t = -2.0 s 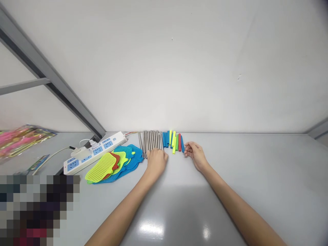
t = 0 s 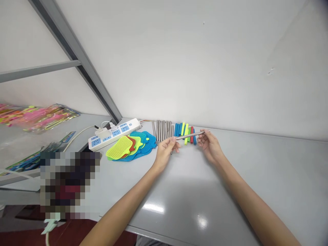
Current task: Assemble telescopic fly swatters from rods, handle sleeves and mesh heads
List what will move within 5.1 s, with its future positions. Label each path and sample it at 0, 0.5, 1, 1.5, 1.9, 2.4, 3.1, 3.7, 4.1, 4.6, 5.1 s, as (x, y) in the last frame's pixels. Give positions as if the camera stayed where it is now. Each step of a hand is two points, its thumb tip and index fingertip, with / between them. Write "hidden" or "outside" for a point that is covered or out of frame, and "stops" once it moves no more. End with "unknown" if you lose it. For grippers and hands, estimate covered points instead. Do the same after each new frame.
telescopic metal rod: (189, 135) (176, 140) (169, 142) (168, 142) (169, 142) (170, 146) (178, 146) (178, 146) (179, 147) (179, 147) (183, 153)
red handle sleeve: (192, 135) (192, 135) (192, 135) (191, 136) (199, 133) (220, 134) (214, 144) (213, 148) (213, 148) (210, 149) (204, 153)
left hand: (175, 139)/(181, 142) (171, 138)/(180, 137) (165, 139)/(175, 140) (164, 138)/(174, 140) (165, 138)/(174, 140) (165, 141)/(175, 143) (177, 145)/(185, 145) (175, 144)/(184, 145) (176, 145)/(185, 145) (178, 145)/(185, 146) (186, 152)/(193, 152)
right hand: (207, 130)/(202, 131) (203, 131)/(193, 134) (197, 135)/(197, 133) (190, 127)/(191, 127) (201, 123)/(205, 129) (224, 140)/(225, 140) (224, 144)/(220, 146) (220, 147)/(217, 149) (220, 147)/(217, 149) (219, 147)/(216, 150) (213, 150)/(211, 154)

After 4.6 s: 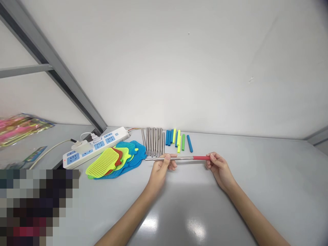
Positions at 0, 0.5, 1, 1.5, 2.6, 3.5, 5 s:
telescopic metal rod: (172, 159) (176, 165) (180, 159) (184, 166) (191, 178) (196, 186) (195, 189)
red handle sleeve: (203, 158) (197, 163) (202, 159) (205, 159) (213, 170) (214, 174) (211, 179)
left hand: (170, 156)/(178, 155) (179, 163)/(186, 161) (173, 158)/(176, 158) (178, 167)/(177, 176) (187, 180)/(182, 190) (188, 191)/(189, 201) (188, 193)/(188, 205)
right hand: (212, 154)/(209, 158) (206, 158)/(204, 162) (212, 155)/(209, 159) (217, 153)/(212, 156) (224, 156)/(231, 169) (224, 155)/(230, 169) (222, 162)/(227, 177)

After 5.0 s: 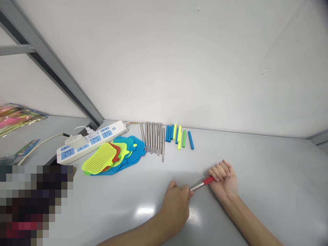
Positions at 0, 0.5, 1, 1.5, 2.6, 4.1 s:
telescopic metal rod: (195, 187) (194, 187) (189, 176) (192, 177) (194, 174) (191, 160)
red handle sleeve: (212, 178) (211, 178) (207, 172) (210, 174) (215, 170) (220, 169)
left hand: (187, 191)/(187, 204) (187, 190)/(187, 202) (186, 177)/(182, 188) (188, 177)/(182, 187) (189, 176)/(184, 186) (123, 156)/(123, 149)
right hand: (224, 162)/(229, 177) (222, 162)/(227, 177) (221, 160)/(225, 172) (221, 160)/(227, 174) (231, 155)/(234, 171) (217, 162)/(207, 163)

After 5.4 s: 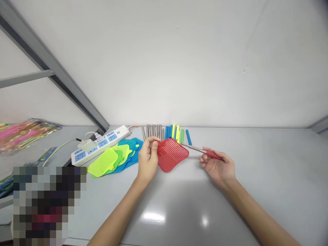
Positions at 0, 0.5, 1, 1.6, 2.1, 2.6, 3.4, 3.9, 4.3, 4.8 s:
telescopic metal rod: (194, 148) (199, 144) (194, 147) (194, 155) (190, 159) (190, 164) (189, 165) (209, 151) (211, 155) (218, 164)
red handle sleeve: (216, 156) (223, 155) (218, 155) (215, 152) (211, 153) (210, 153) (209, 154) (232, 149) (231, 150) (241, 161)
red mesh swatter head: (171, 154) (177, 176) (158, 185) (152, 181) (153, 182) (151, 183) (152, 186) (174, 155) (179, 163) (182, 167)
left hand: (156, 142)/(159, 141) (172, 151)/(175, 153) (182, 165)/(183, 173) (175, 161)/(172, 173) (175, 163)/(174, 173) (180, 167)/(174, 177) (181, 168)/(181, 180) (163, 147)/(178, 149) (179, 162)/(186, 162) (182, 166)/(189, 165)
right hand: (215, 151)/(206, 148) (215, 149)/(209, 145) (206, 152)/(202, 147) (206, 150)/(198, 152) (201, 154)/(194, 157) (200, 156)/(195, 160) (200, 157)/(195, 162) (219, 147)/(214, 149) (222, 146)/(224, 152) (226, 152)/(230, 167)

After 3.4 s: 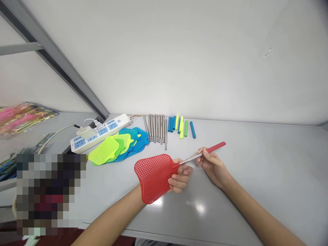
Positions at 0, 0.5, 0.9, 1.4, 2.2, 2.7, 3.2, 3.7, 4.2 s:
telescopic metal rod: (194, 157) (215, 144) (217, 149) (223, 158) (223, 161) (234, 157) (206, 145) (204, 149) (209, 155)
red handle sleeve: (216, 147) (241, 143) (239, 145) (248, 156) (247, 159) (267, 154) (231, 147) (226, 154) (232, 156)
red mesh swatter head: (155, 178) (180, 147) (184, 156) (187, 160) (187, 164) (192, 161) (172, 144) (168, 143) (177, 154)
left hand: (185, 160)/(185, 173) (167, 138)/(183, 141) (183, 155)/(189, 155) (187, 159)/(192, 158) (186, 159)/(192, 158) (189, 157)/(197, 158) (164, 140)/(170, 139) (149, 135)/(171, 133) (172, 143)/(180, 147)
right hand: (205, 150)/(200, 154) (226, 141)/(221, 143) (229, 140)/(231, 146) (233, 147)/(236, 161) (232, 150)/(233, 165) (245, 147)/(247, 162) (246, 143)/(249, 144) (234, 149)/(240, 156) (246, 147)/(250, 158)

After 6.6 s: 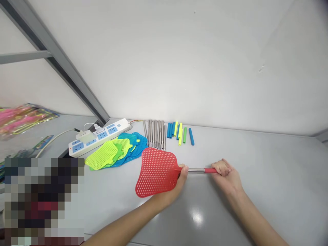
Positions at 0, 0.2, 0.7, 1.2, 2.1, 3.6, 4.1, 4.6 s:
telescopic metal rod: (195, 170) (192, 168) (191, 170) (190, 168) (201, 173) (205, 168) (209, 168) (208, 165)
red handle sleeve: (215, 170) (212, 170) (211, 175) (214, 168) (230, 169) (246, 168) (254, 171) (257, 169)
red mesh swatter head: hidden (153, 165) (153, 165) (149, 173) (157, 184) (155, 166) (157, 166) (155, 161)
right hand: (222, 160)/(230, 171) (220, 162)/(227, 173) (222, 167)/(227, 179) (222, 159)/(225, 166) (223, 158)/(230, 172) (220, 154)/(224, 166) (224, 156)/(229, 173) (230, 155)/(234, 170)

